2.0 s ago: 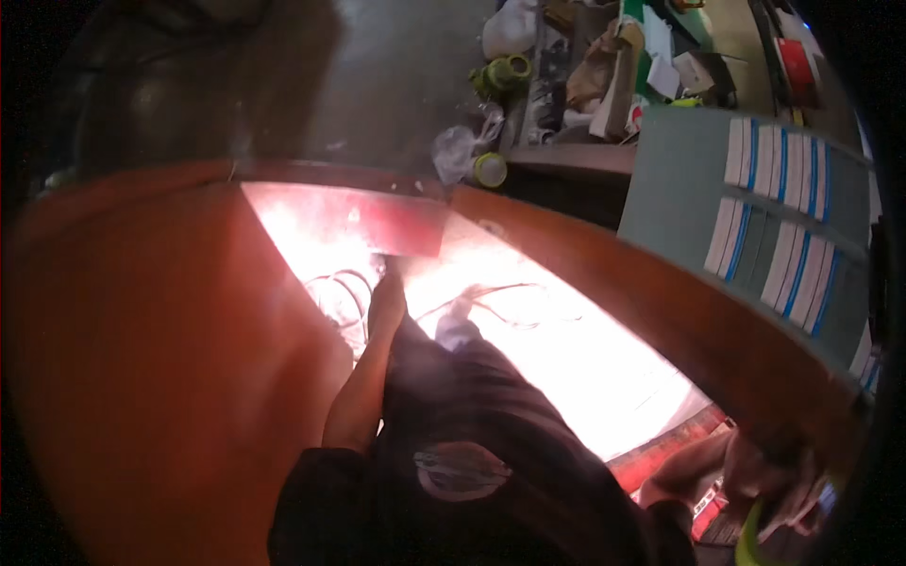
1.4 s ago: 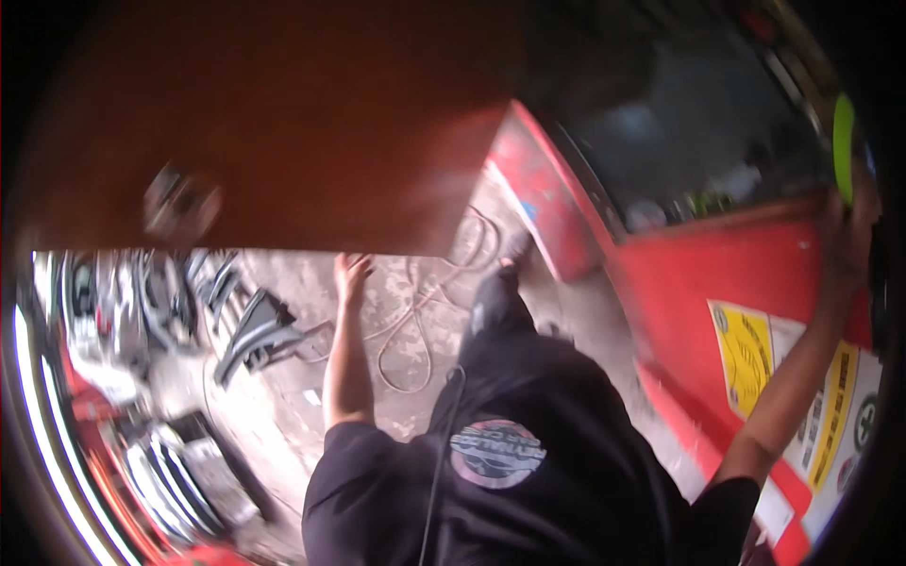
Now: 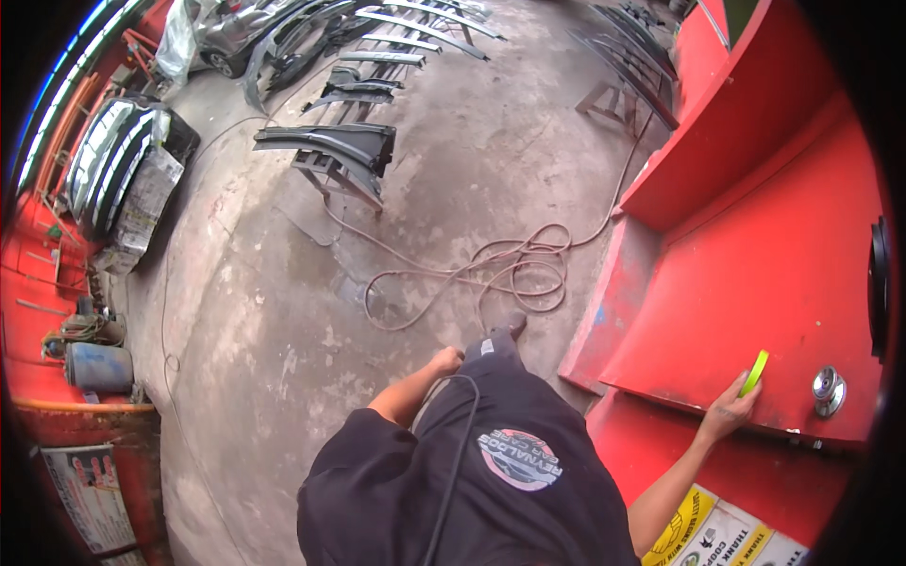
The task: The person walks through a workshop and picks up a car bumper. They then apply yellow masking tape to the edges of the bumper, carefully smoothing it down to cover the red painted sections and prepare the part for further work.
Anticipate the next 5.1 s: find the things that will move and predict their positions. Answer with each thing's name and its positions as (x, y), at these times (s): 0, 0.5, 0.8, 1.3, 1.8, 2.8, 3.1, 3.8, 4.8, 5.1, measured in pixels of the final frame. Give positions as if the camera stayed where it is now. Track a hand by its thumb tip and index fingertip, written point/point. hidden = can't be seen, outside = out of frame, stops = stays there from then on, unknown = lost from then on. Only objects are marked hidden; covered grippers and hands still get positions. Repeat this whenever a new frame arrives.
yellow masking tape roll: (755, 372) (752, 389) (755, 397) (726, 410) (694, 282) (597, 115) (605, 78) (623, 23) outside outside
red door with metal knob: (750, 297) (740, 319) (746, 316) (753, 325) (753, 325) hidden hidden hidden hidden hidden
left hand: (459, 362)/(465, 356) (435, 345)/(441, 338) (440, 358)/(443, 353) (463, 229)/(471, 232) outside outside outside (505, 18)/(505, 22) outside outside
right hand: (744, 374)/(755, 372) (755, 394)/(766, 390) (761, 401)/(771, 396) (732, 405)/(731, 408) (563, 331)/(564, 334) (593, 113)/(598, 118) (603, 74)/(605, 80) (621, 20)/(622, 24) outside outside

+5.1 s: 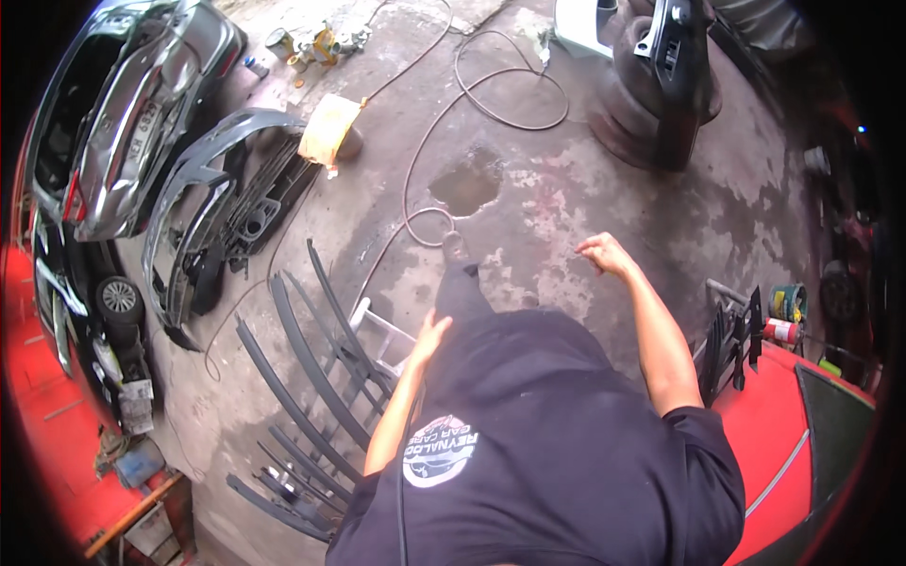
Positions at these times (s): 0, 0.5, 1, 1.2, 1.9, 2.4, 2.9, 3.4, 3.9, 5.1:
yellow masking tape roll: (635, 321) (622, 204) (590, 92) (574, 56) (484, 50) (454, 42) (431, 37) (400, 52) (404, 56) (365, 169)
gray car spoiler with red brake light: (580, 25) (580, 25) (580, 25) (580, 25) (577, 19) (573, 16) (562, 9) (526, 15) (501, 54) (432, 126)
left hand: (450, 317)/(433, 308) (429, 217)/(433, 216) (440, 65)/(441, 69) (472, 33)/(466, 37) outside/(552, 4) outside/(566, 2) outside outside (522, 5)/(523, 16) (446, 79)/(447, 91)
right hand: (584, 253)/(576, 251) (576, 230)/(571, 231) (563, 60)/(556, 62) (566, 50)/(559, 51) (485, 54)/(477, 61) (460, 45)/(453, 50) (433, 38)/(434, 42) (399, 37)/(402, 41) (412, 27)/(411, 36) (357, 154)/(366, 153)

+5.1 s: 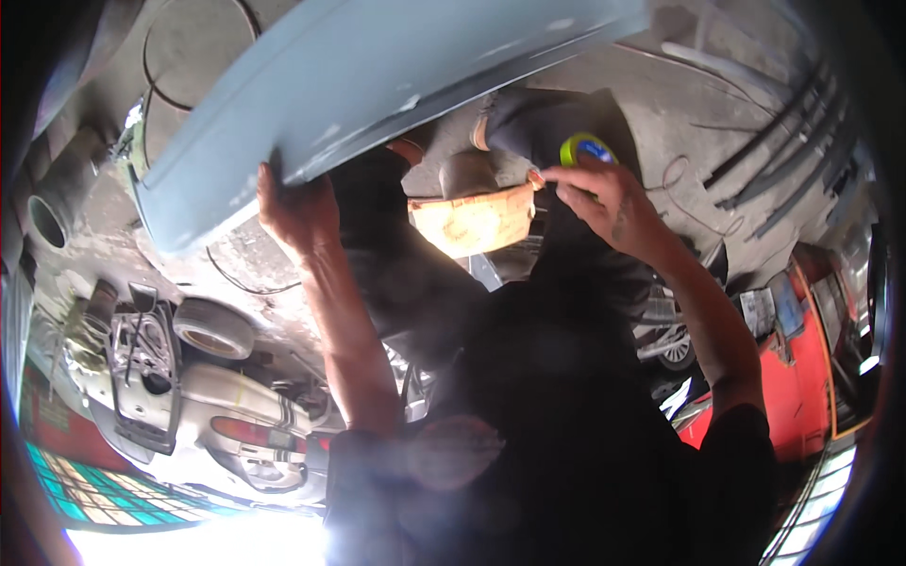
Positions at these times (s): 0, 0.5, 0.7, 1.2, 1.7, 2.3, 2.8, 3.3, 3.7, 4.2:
yellow masking tape roll: (587, 156) (484, 46) (459, 42) (504, 168) (557, 235) (520, 130) (491, 106) (501, 83) (505, 72) (415, 59)
gray car spoiler with red brake light: (368, 85) (327, 37) (304, 96) (332, 287) (399, 330) (359, 274) (342, 222) (373, 214) (369, 195) (359, 216)
left hand: (253, 166)/(274, 135) (281, 102)/(286, 87) (291, 104)/(290, 92) (333, 262)/(308, 221) (426, 290)/(392, 261) (332, 276)/(300, 308) (242, 230)/(243, 216) (301, 179)/(301, 186) (317, 156)/(316, 164) (326, 159)/(325, 174)
right hand: (564, 192)/(547, 173) (447, 109)/(424, 81) (448, 79)/(396, 62) (484, 185)/(443, 196) (553, 252)/(536, 234) (555, 191)/(541, 137) (545, 167)/(547, 114) (555, 129)/(543, 94) (533, 110)/(526, 77) (428, 83)/(387, 59)

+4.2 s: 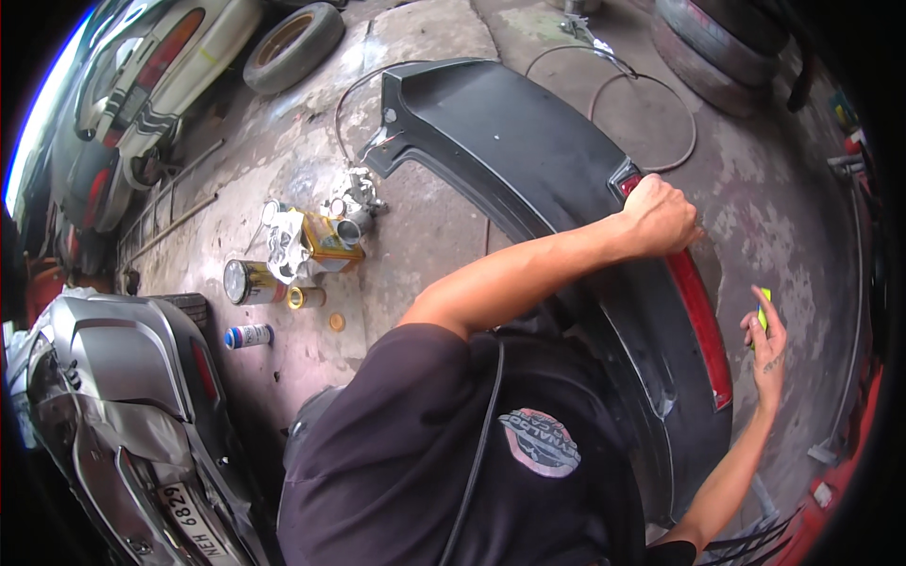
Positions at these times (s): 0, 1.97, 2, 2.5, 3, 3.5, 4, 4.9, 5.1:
yellow masking tape roll: (764, 308) (637, 235) (637, 238) (636, 234) (631, 237) (634, 221) (619, 221) (635, 237) (632, 225)
gray car spoiler with red brake light: (602, 255) (626, 283) stops
left hand: (699, 240)/(664, 231) (617, 219)/(630, 203) (624, 229)/(633, 207) (617, 218)/(629, 189) (612, 203)/(628, 190) (634, 267)/(626, 241) (627, 272)/(630, 255) (621, 274)/(617, 255) (617, 278)/(624, 253)
right hand: (752, 318)/(752, 291) (644, 282)/(648, 239) (641, 281)/(645, 239) (638, 282)/(650, 241) (638, 284)/(644, 245) (633, 277)/(642, 248) (655, 258)/(662, 249) (651, 266)/(665, 245) (632, 266)/(657, 235)

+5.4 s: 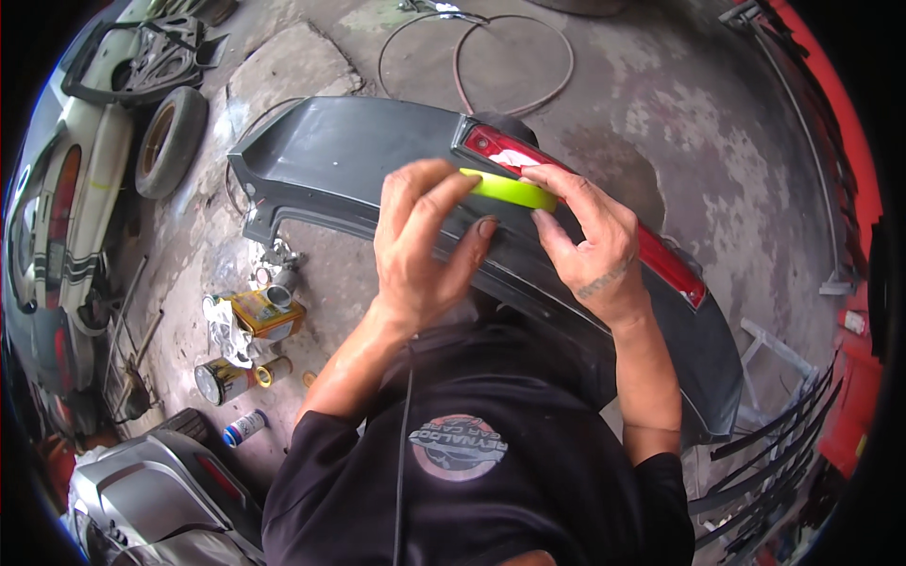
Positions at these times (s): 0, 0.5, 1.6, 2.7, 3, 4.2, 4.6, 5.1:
yellow masking tape roll: (507, 188) (495, 179) (472, 180) (517, 190) (511, 203) (484, 184) (480, 197) (480, 197)
strip of yellow tape: hidden hidden hidden hidden hidden (246, 218) (282, 243) (314, 227)
left hand: (487, 215)/(476, 179) (508, 232)/(499, 197) (493, 237)/(494, 209) (480, 204)/(466, 176) (459, 194)/(454, 185) (218, 247)/(221, 246) (271, 255)/(264, 253) (259, 232)/(240, 223)
right hand: (543, 211)/(535, 175) (545, 206)/(547, 185) (529, 200)/(534, 194) (528, 232)/(526, 204) (536, 243)/(529, 216) (481, 215)/(484, 203) (296, 241)/(289, 222) (330, 224)/(333, 219)

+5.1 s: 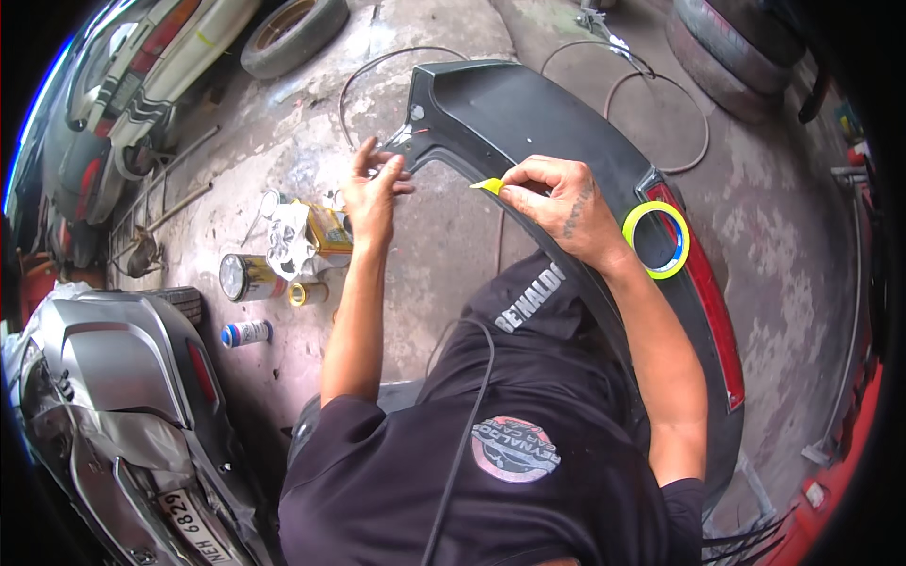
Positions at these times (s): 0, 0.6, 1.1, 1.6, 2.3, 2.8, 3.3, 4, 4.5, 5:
strip of yellow tape: (488, 185) (468, 179) (406, 120) (410, 120) (412, 120) (408, 114) (399, 131) stops
left hand: (399, 157)/(377, 138) (393, 127)/(393, 121) (390, 132)/(384, 121) (396, 144)/(394, 133) (392, 135)/(401, 135) (376, 128)/(384, 122) (382, 128)/(389, 122) (388, 131)/(396, 125) (393, 136)/(399, 125) (384, 131)/(388, 125)
right hand: (511, 193)/(507, 187) (481, 185)/(483, 186) (412, 141)/(410, 127) (406, 141)/(415, 121) (410, 141)/(415, 123) (416, 115)/(416, 114) (401, 129)/(404, 136) (400, 132)/(416, 138) stops

